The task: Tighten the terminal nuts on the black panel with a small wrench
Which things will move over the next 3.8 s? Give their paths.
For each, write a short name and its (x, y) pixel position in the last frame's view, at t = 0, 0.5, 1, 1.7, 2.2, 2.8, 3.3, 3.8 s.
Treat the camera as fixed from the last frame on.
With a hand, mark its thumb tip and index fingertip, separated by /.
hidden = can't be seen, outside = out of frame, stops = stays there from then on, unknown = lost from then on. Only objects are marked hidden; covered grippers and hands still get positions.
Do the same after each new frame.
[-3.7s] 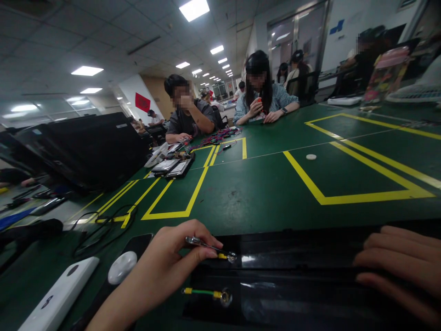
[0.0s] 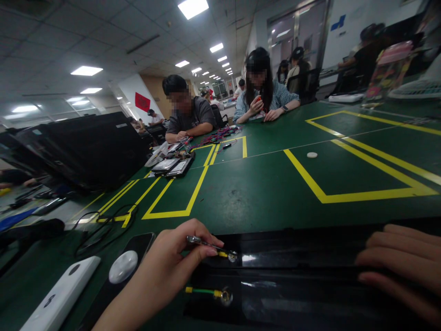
left hand: (211, 245)/(214, 249) (212, 243)/(213, 248) (207, 243)/(208, 248) (213, 247)/(215, 246) (213, 246)/(217, 247) (207, 237)/(209, 239) (215, 252)/(216, 249) (213, 249)/(215, 247)

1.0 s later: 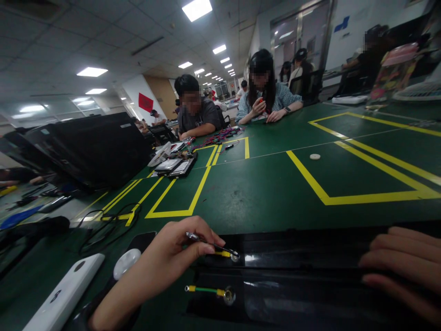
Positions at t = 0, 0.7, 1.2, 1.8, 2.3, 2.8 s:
left hand: (211, 243)/(212, 247) (216, 246)/(219, 245) (216, 246)/(220, 246) (211, 237)/(213, 238) (219, 251)/(220, 248) (216, 248)/(218, 246)
right hand: (361, 290)/(346, 260) (365, 280)/(359, 266) (371, 291)/(356, 261) (364, 280)/(358, 266) (361, 278)/(352, 265) (366, 291)/(354, 264)

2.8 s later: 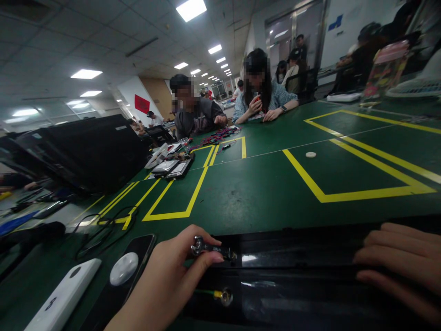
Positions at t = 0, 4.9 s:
small silver wrench: (212, 249) (207, 241)
left hand: (213, 250)/(215, 247) (209, 236)/(210, 241)

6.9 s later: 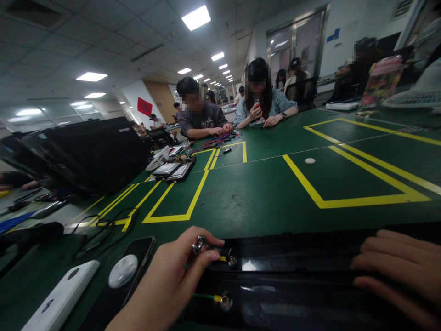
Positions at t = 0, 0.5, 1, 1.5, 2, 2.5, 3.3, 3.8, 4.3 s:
small silver wrench: (211, 248) (212, 250) (212, 248) (204, 238) (212, 253) (214, 254) (210, 252) (212, 245) (212, 246)
left hand: (215, 247)/(220, 248) (215, 247)/(223, 249) (212, 245)/(221, 251) (203, 234)/(210, 237) (211, 252)/(218, 250) (214, 252)/(220, 252) (218, 252)/(223, 251) (218, 247)/(222, 251) (218, 247)/(221, 254)

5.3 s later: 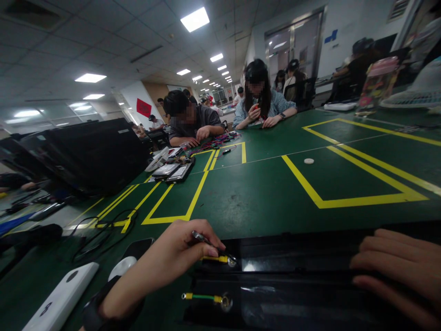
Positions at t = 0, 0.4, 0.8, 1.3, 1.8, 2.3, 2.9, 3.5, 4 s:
left hand: (215, 246)/(219, 252) (214, 245)/(215, 249) (213, 245)/(216, 246) (215, 248)/(218, 251) (216, 246)/(218, 251) (210, 238)/(211, 239) (213, 251)/(214, 249) (217, 250)/(217, 247) (209, 240)/(210, 238)
right hand: (361, 288)/(349, 271) (361, 285)/(348, 269) (351, 288)/(337, 262) (357, 286)/(345, 267) (360, 286)/(347, 270) (359, 284)/(347, 270) (361, 287)/(349, 272) (358, 283)/(347, 270) (356, 284)/(347, 263)

